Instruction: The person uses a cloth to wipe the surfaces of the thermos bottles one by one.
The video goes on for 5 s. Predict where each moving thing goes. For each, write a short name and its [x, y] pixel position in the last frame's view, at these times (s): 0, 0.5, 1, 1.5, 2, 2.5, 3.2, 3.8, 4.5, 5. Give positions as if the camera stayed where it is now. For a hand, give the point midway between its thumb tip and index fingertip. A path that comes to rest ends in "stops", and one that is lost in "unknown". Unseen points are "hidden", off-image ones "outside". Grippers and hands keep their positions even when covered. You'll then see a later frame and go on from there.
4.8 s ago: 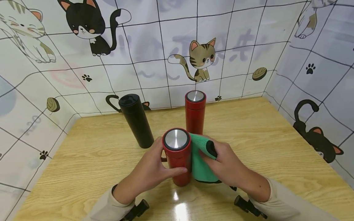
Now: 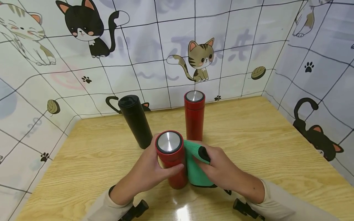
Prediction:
red thermos with silver cap: [173, 161] [165, 151] [164, 159] [164, 159] [167, 160] [148, 156] [146, 156] [150, 133] [168, 124] [170, 120]
green cloth with black trim: [198, 165] [197, 153] [190, 149] [190, 147] [196, 171] [193, 173] [188, 180] [195, 185] [195, 196] [196, 196]
left hand: [180, 150] [178, 147] [179, 153] [178, 152] [180, 154] [151, 146] [144, 147] [150, 122] [171, 110] [169, 108]
right hand: [190, 149] [200, 140] [195, 156] [197, 154] [191, 151] [190, 155] [187, 160] [191, 170] [190, 190] [191, 189]

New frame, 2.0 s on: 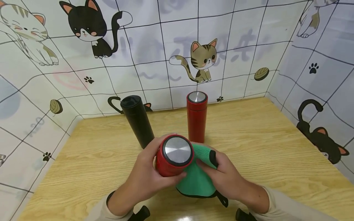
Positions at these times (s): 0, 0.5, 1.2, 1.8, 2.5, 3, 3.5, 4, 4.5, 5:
red thermos with silver cap: [170, 162] [152, 158] [149, 159] [153, 135] [170, 125] [172, 121] stops
black thermos: [139, 122] [139, 122] [139, 122] [139, 122] [139, 122] [139, 122] [139, 122] [139, 122] [141, 127] [156, 151]
green cloth with black trim: [199, 173] [196, 175] [191, 182] [198, 187] [198, 198] [198, 198] [197, 200] [196, 198] [196, 192] [200, 156]
left hand: [182, 155] [154, 147] [146, 148] [153, 123] [173, 111] [171, 109] [155, 138] [127, 112] [135, 117] [150, 141]
right hand: [193, 152] [192, 156] [190, 161] [193, 172] [193, 192] [193, 191] [192, 194] [193, 192] [194, 176] [203, 141]

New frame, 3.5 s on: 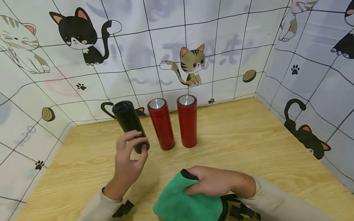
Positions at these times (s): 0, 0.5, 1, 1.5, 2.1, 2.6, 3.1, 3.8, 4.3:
black thermos: [130, 124] [130, 124] [130, 131] [144, 153] [170, 161] [168, 161] stops
green cloth with black trim: [187, 199] [186, 198] [187, 191] [189, 157] [193, 156] [193, 163] [191, 157] [192, 161] [192, 163]
left hand: [146, 141] [119, 116] [126, 121] [141, 144] [171, 152] [168, 151] stops
right hand: [182, 193] [183, 191] [184, 176] [192, 142] [190, 141] [184, 156] [186, 148] [185, 151] [184, 151]

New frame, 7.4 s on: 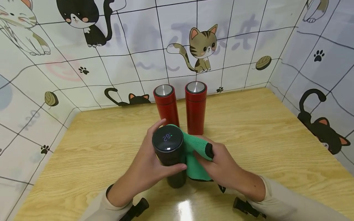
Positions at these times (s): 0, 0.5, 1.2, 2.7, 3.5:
black thermos: [172, 158] [167, 152] [168, 155] [149, 156] [138, 148]
green cloth with black trim: [197, 157] [199, 148] [191, 143] [193, 162] [190, 168]
left hand: [179, 144] [176, 144] [174, 148] [158, 148] [142, 137]
right hand: [190, 145] [201, 137] [192, 153] [190, 147] [189, 150]

